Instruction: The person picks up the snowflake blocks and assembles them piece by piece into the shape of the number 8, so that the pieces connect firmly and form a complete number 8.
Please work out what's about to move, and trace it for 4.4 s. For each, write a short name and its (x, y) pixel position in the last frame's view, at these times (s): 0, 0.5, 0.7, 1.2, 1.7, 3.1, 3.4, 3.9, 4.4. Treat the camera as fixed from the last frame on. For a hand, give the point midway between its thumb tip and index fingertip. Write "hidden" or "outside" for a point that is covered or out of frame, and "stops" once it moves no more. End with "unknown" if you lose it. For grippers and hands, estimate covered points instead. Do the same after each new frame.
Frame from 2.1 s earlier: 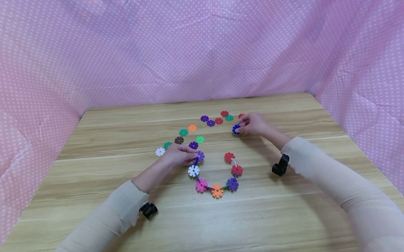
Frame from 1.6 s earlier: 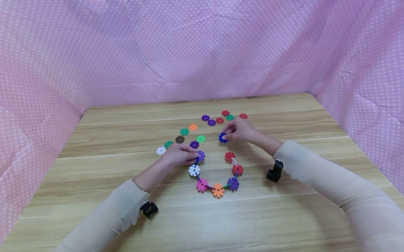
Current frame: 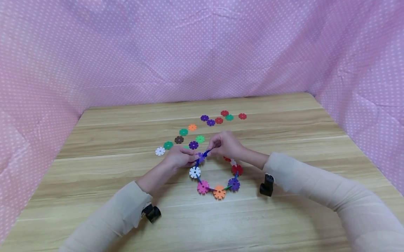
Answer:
right hand: (207, 154) (205, 156) (205, 155) (206, 154) (205, 155) (233, 119) (240, 114) stops

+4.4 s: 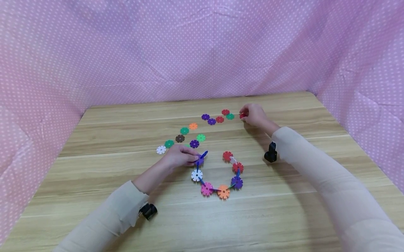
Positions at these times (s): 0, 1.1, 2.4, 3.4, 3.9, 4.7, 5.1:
coral red snowflake block: (243, 115) (245, 116) (231, 130) (213, 148) (213, 148) (211, 153) (205, 151)
right hand: (241, 116) (243, 116) (228, 128) (211, 148) (209, 148) (206, 152) (202, 150)

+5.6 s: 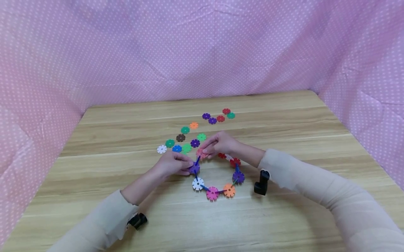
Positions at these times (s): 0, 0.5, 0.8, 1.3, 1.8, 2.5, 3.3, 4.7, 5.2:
ring of linked multicolored snowflake blocks: (217, 174) (213, 174) (209, 174) (204, 174) stops
dark blue snowflake block: (198, 160) (194, 161) (189, 162) (184, 163) stops
coral red snowflake block: (202, 153) (198, 155) (193, 156) (187, 158) (187, 158) (187, 158) (187, 158) (189, 159) (191, 157)
purple snowflake block: (195, 143) (195, 143) (195, 143) (195, 143) (194, 143) (195, 151) (191, 152) (194, 154) (197, 154)
left hand: (190, 164) (191, 156) (187, 158) (183, 158) (182, 157) (182, 156) (183, 157) (184, 156) (186, 156)
right hand: (201, 151) (195, 153) (190, 151) (194, 136) (192, 144) (196, 151) (193, 152) (205, 149) (203, 150)

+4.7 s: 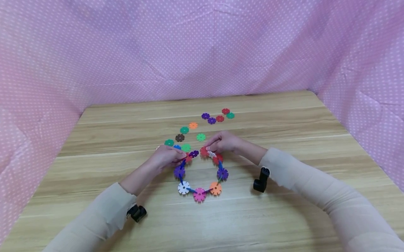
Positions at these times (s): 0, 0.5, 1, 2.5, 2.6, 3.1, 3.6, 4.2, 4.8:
ring of linked multicolored snowflake blocks: (201, 174) (202, 174) (202, 175) (182, 143) (181, 144) (179, 146) (155, 146) (141, 151) (140, 150)
dark blue snowflake block: (183, 165) (185, 164) (186, 165) (192, 127) (191, 128) (189, 131) (164, 129) (148, 134) (147, 132)
coral red snowflake block: (188, 159) (190, 158) (192, 159) (199, 130) (198, 130) (196, 134) (170, 132) (155, 135) (154, 134)
purple snowflake block: (194, 154) (196, 154) (198, 155) (200, 137) (199, 138) (197, 141) (171, 139) (157, 142) (157, 141)
left hand: (184, 157) (186, 156) (188, 158) (194, 143) (196, 144) (195, 148) (169, 146) (154, 149) (153, 148)
right hand: (204, 149) (202, 150) (203, 153) (203, 145) (203, 147) (199, 150) (186, 149) (174, 155) (164, 161)

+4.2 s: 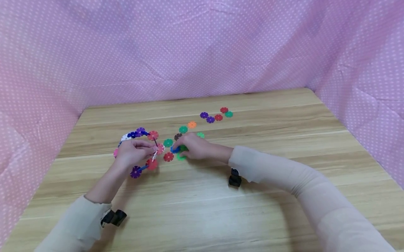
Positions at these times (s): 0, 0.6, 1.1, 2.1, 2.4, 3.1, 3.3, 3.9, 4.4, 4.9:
ring of linked multicolored snowflake blocks: (140, 151) (139, 150) (139, 150) (140, 150) (144, 149) (148, 150) (150, 149) (154, 150) (160, 150) (164, 151)
dark blue snowflake block: (146, 134) (146, 132) (145, 132) (147, 131) (152, 131) (157, 132) (159, 132) (162, 133) (170, 133) (175, 134)
coral red snowflake block: (153, 135) (152, 134) (151, 133) (154, 133) (158, 133) (163, 134) (165, 135) (169, 135) (176, 135) (180, 137)
purple snowflake block: (156, 142) (155, 141) (154, 140) (156, 140) (160, 141) (165, 141) (167, 142) (171, 142) (178, 143) (181, 145)
red snowflake block: (169, 157) (169, 157) (168, 157) (180, 159) (180, 159) (180, 159) (180, 159) (188, 161) (188, 141) (187, 145)
white snowflake block: hidden hidden hidden (180, 148) (196, 145) (201, 144) stops
teal green snowflake block: (168, 143) (168, 141) (175, 141) (189, 140) (195, 139) (209, 138) stops
bright blue snowflake block: (175, 150) hidden hidden hidden hidden hidden (212, 147) stops
light green snowflake block: (183, 148) hidden hidden hidden hidden hidden (222, 144) stops
brown snowflake block: (178, 137) (178, 137) (178, 137) (185, 135) stops
left hand: (152, 149) (152, 148) (151, 147) (153, 148) (157, 147) (162, 148) (164, 148) (168, 149) (175, 149) (177, 152)
right hand: (173, 154) (163, 160) (161, 157) (185, 153) (200, 151) (185, 157) (175, 161) (184, 164) (186, 141) (185, 143)

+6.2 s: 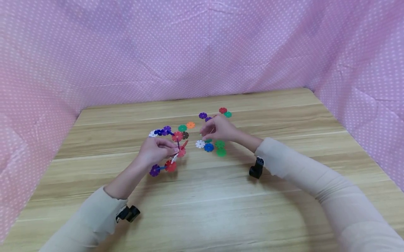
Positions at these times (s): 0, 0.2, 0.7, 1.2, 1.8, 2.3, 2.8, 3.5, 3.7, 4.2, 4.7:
ring of linked multicolored snowflake blocks: (162, 150) (160, 151) (160, 152) (162, 153) (165, 153) (167, 155) (168, 155) (171, 160) (173, 165) stops
dark blue snowflake block: (172, 134) (171, 134) (171, 135) (173, 136) (177, 137) (179, 138) (182, 139) (178, 142) (176, 146) stops
coral red snowflake block: (177, 137) (176, 137) (176, 138) (178, 139) (181, 140) (184, 141) (187, 143) (184, 144) (183, 146) stops
purple snowflake block: (179, 144) (177, 146) (177, 146) (179, 147) (182, 148) (184, 150) (186, 151) (187, 151) (186, 152) stops
red snowflake block: (185, 145) (184, 145) (183, 146) (186, 147) (188, 148) (191, 150) stops
light green snowflake block: (221, 152) (221, 152) (221, 154) (221, 158) (211, 148) (200, 142) (198, 146) (195, 144) (194, 144) stops
left hand: (175, 151) (173, 152) (173, 153) (174, 154) (178, 154) (181, 156) (182, 157) (183, 157) (184, 158) (181, 157) (185, 136)
right hand: (200, 137) (208, 144) (218, 155) (218, 159) (208, 149) (198, 140) (195, 145) stops

